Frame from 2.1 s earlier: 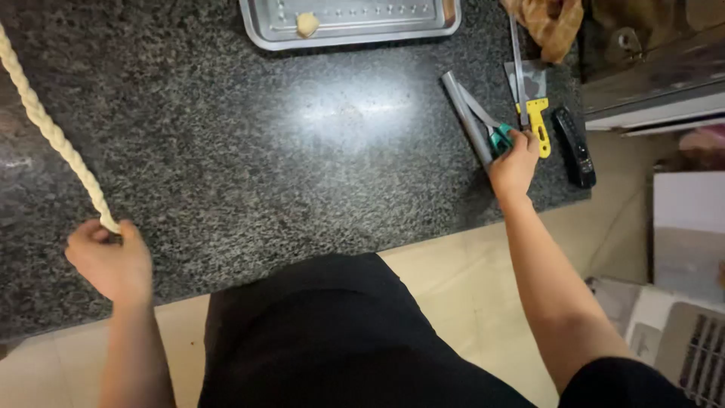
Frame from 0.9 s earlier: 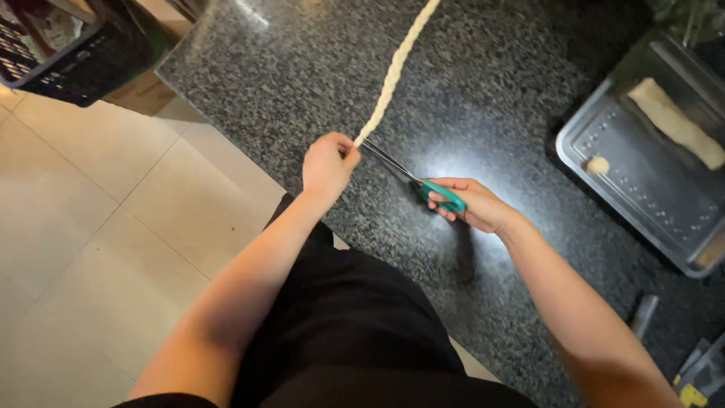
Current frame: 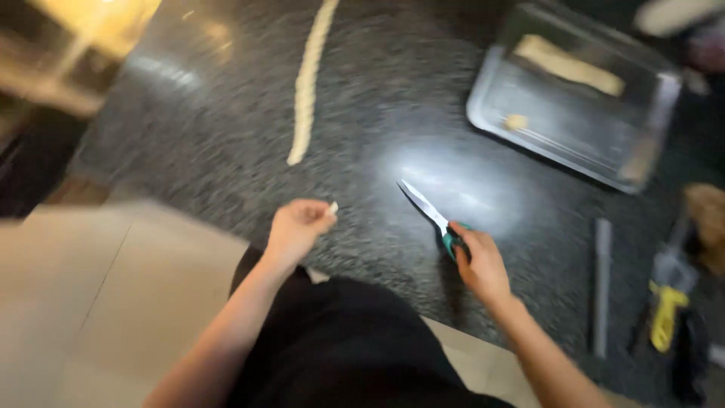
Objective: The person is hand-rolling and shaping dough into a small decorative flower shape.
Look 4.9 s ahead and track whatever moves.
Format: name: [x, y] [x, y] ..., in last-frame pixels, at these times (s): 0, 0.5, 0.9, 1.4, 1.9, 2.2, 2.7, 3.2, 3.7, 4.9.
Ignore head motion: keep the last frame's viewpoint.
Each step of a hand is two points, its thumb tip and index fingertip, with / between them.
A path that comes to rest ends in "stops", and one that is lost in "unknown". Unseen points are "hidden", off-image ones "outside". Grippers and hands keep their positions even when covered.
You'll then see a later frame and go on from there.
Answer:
braided dough strip: [308, 68] [308, 68] [308, 68] [287, 50] [265, 44] [265, 36] [308, 58] [303, 120] [342, 150] [347, 90]
green-handled scissors: [443, 226] [482, 238] [469, 237] [446, 201] stops
small dough offcut: [333, 209] [536, 107] [524, 94] stops
left hand: [333, 217]/[330, 213] [552, 124]/[543, 99] [342, 172]/[338, 165] [291, 136]/[280, 125] [284, 122]/[287, 130] [279, 103]/[289, 121] [285, 65]/[319, 96] [316, 90]/[322, 94] [320, 86]/[324, 86] outside
right hand: [453, 250]/[453, 225] [474, 267]/[479, 247] [469, 253]/[469, 242] [314, 184]/[311, 178] [293, 120]/[278, 132] [280, 105]/[276, 121] [295, 111]/[289, 131] [328, 179]/[319, 191] [376, 205]/[378, 223] [390, 198]/[382, 208]

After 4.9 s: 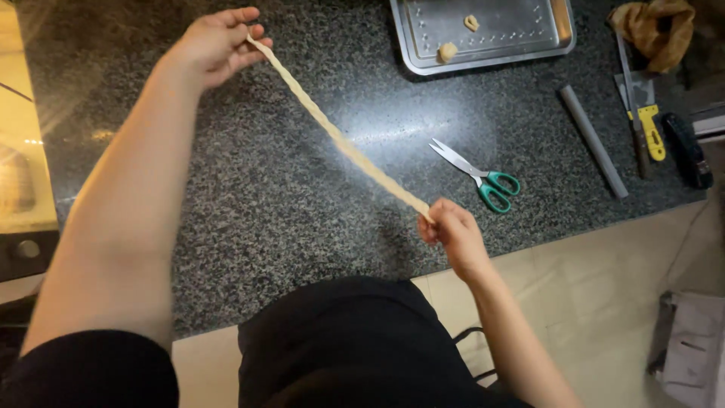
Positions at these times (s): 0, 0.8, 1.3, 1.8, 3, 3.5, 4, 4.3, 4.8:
braided dough strip: [336, 136] [322, 143] [331, 166] [310, 142] [315, 150] [355, 163] [350, 158] [343, 155] [365, 168]
left hand: [248, 26]/[256, 13] [242, 54]/[245, 51] [262, 99]/[269, 96] [247, 70]/[245, 64] [242, 90]/[237, 84] [256, 204]/[263, 195] [372, 248]/[368, 242] [358, 253]/[356, 249] [386, 249]/[392, 235]
right hand: [434, 210]/[432, 223] [390, 234]/[395, 246] [403, 228]/[402, 232] [402, 212]/[397, 221] [385, 215]/[392, 211] [426, 97]/[425, 87] [368, 63]/[353, 51] [397, 182]/[386, 174] [356, 135]/[340, 140]

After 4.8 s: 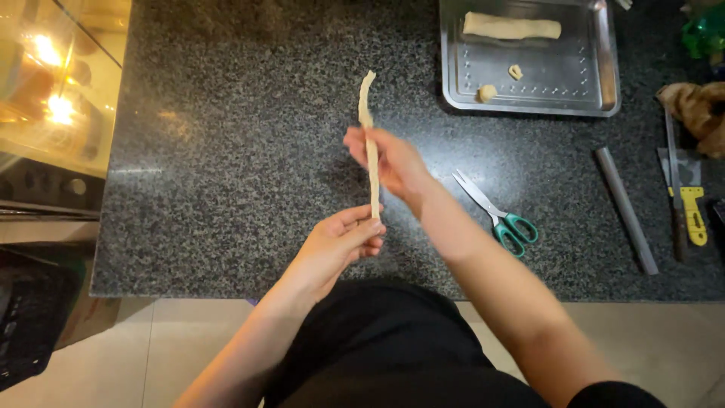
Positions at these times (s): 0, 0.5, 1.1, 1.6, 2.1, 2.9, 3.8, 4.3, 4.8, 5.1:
braided dough strip: [372, 147] [372, 159] [376, 156] [377, 164] [381, 168] stops
left hand: [374, 224]/[384, 216] [368, 257]/[371, 251] [367, 248]/[369, 246] [361, 249]/[369, 238] [370, 253]/[367, 246] [374, 243]/[366, 246] [370, 243]/[368, 240] stops
right hand: [372, 124]/[358, 128] [379, 188]/[367, 191] [377, 261]/[377, 245] [374, 256]/[378, 247] [378, 253]/[378, 247] [378, 251]/[380, 243] stops

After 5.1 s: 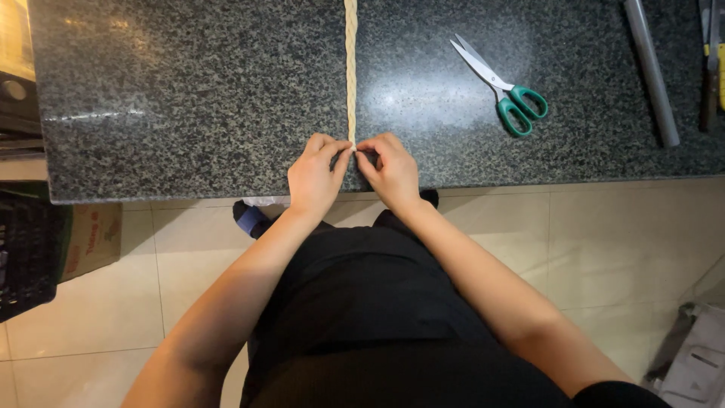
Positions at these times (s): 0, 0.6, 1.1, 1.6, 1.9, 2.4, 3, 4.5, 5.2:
left hand: [350, 151]/[348, 146] [350, 150]/[348, 139] [352, 142]/[348, 139] [348, 141]/[350, 136] [350, 138]/[350, 135] [349, 143]/[351, 132] [352, 143]/[349, 138] [350, 140]/[348, 139] [353, 140]/[343, 133]
right hand: [359, 156]/[362, 147] [358, 147]/[361, 143] [360, 147]/[361, 138] [358, 145]/[362, 136] [358, 144]/[360, 137] [359, 143]/[361, 132] [362, 148]/[364, 141] [364, 144]/[365, 132] [366, 145]/[381, 119]

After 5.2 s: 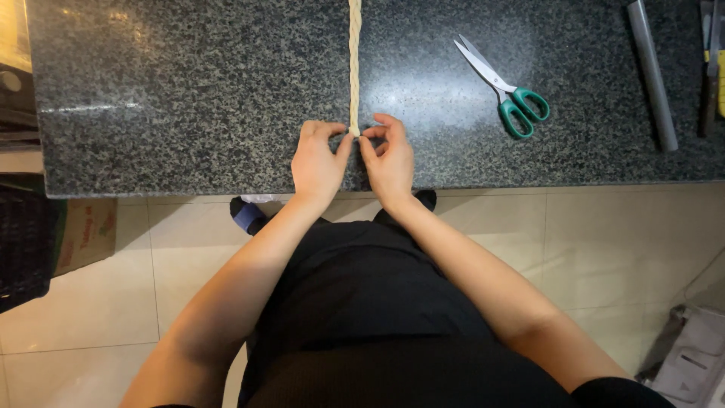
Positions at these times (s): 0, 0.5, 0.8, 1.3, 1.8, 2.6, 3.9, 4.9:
braided dough strip: [355, 52] [356, 51] [355, 51] [354, 53] [354, 52] [352, 49] [343, 45] [339, 37]
left hand: [349, 135]/[339, 129] [353, 138]/[348, 133] [352, 138]/[346, 136] [349, 129]/[342, 132] [351, 135]/[349, 126] [347, 120]/[338, 132] [340, 134]/[337, 126] [333, 122]/[331, 124]
right hand: [362, 140]/[378, 115] [360, 142]/[374, 117] [358, 142]/[364, 119] [361, 133]/[368, 117] [358, 130]/[366, 116] [362, 127]/[366, 113] [350, 120]/[356, 129] [346, 126]/[350, 122]

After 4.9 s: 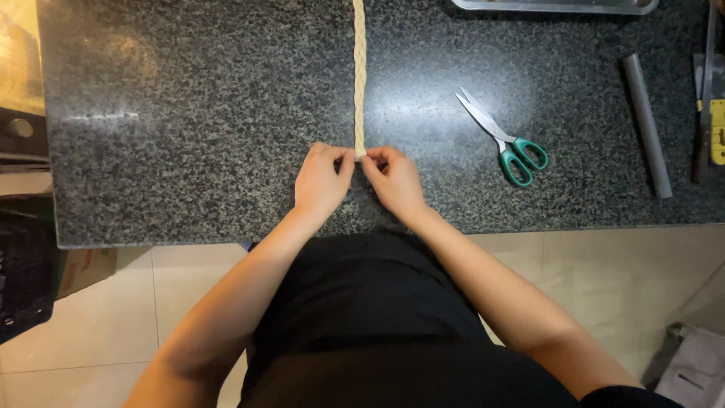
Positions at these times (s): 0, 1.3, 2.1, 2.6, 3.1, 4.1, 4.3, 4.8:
braided dough strip: [360, 77] [358, 67] [359, 69] [358, 40] [353, 64] stops
left hand: [352, 156]/[349, 157] [357, 149]/[356, 143] [358, 148]/[357, 147] [363, 120]/[361, 113] [356, 152]/[354, 154] [355, 136]/[349, 148] [347, 132]/[348, 151] [355, 143]/[350, 138]
right hand: [363, 160]/[367, 155] [365, 150]/[366, 144] [368, 153]/[371, 157] [374, 122]/[373, 124] [365, 154]/[369, 159] [364, 159]/[369, 149] [362, 154]/[368, 149] [363, 140]/[370, 144]

